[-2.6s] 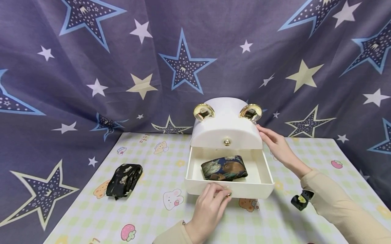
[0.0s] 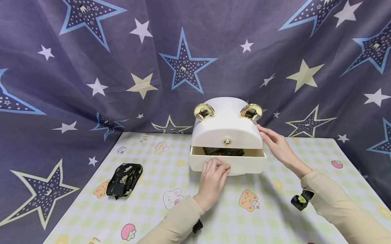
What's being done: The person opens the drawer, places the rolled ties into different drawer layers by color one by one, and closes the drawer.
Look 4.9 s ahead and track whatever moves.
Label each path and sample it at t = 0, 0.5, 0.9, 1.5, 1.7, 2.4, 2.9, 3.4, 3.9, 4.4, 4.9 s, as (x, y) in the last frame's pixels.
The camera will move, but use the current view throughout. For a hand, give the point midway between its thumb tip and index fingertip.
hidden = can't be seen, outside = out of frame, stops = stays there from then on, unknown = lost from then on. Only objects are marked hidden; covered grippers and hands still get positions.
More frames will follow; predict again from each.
white rectangular drawer with gold knob: (228, 163) (228, 160) (228, 159) (227, 157) stops
left hand: (225, 167) (224, 163) (224, 161) (223, 159) (223, 159) (223, 158) (222, 158) (220, 162) (218, 168) (219, 172) (220, 173)

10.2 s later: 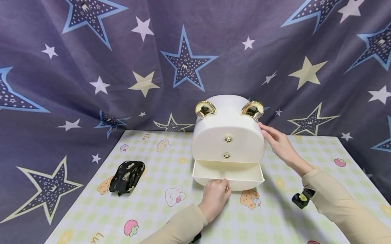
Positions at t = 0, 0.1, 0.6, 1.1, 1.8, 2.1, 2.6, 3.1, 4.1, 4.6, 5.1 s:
left hand: (224, 187) (224, 188) (224, 194) (225, 198) (225, 199) (224, 198) (222, 200) (203, 192) (165, 178) (148, 173) (133, 170)

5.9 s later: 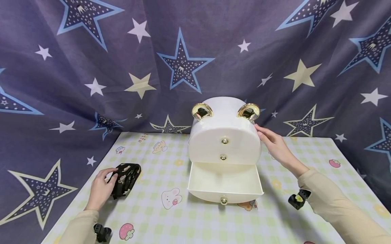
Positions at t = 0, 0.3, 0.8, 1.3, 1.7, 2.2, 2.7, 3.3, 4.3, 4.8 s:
folded black tie with gold pattern: (124, 180) (124, 180) (124, 179) (125, 179) (125, 180) (126, 179) (127, 179) (129, 179) (139, 175) (148, 174)
left hand: (113, 170) (111, 170) (111, 171) (116, 173) (119, 174) (121, 174) (123, 174) (125, 172) (136, 169) (145, 169)

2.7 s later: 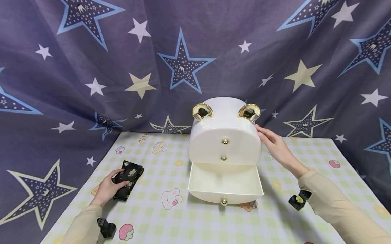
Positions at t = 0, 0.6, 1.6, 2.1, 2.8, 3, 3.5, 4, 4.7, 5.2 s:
folded black tie with gold pattern: (127, 180) (129, 179) (139, 175) (149, 175) (161, 175) (165, 174) (173, 174) (181, 173) (192, 173) (200, 174)
left hand: (122, 174) (125, 173) (136, 170) (145, 169) (158, 170) (162, 170) (169, 170) (177, 170) (188, 171) (196, 173)

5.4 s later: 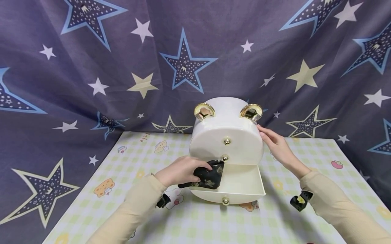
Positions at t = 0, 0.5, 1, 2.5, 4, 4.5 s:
folded black tie with gold pattern: (204, 175) (209, 176) (213, 178) (221, 180) stops
left hand: (200, 173) (204, 175) (209, 175) (219, 177) (217, 172) (215, 172)

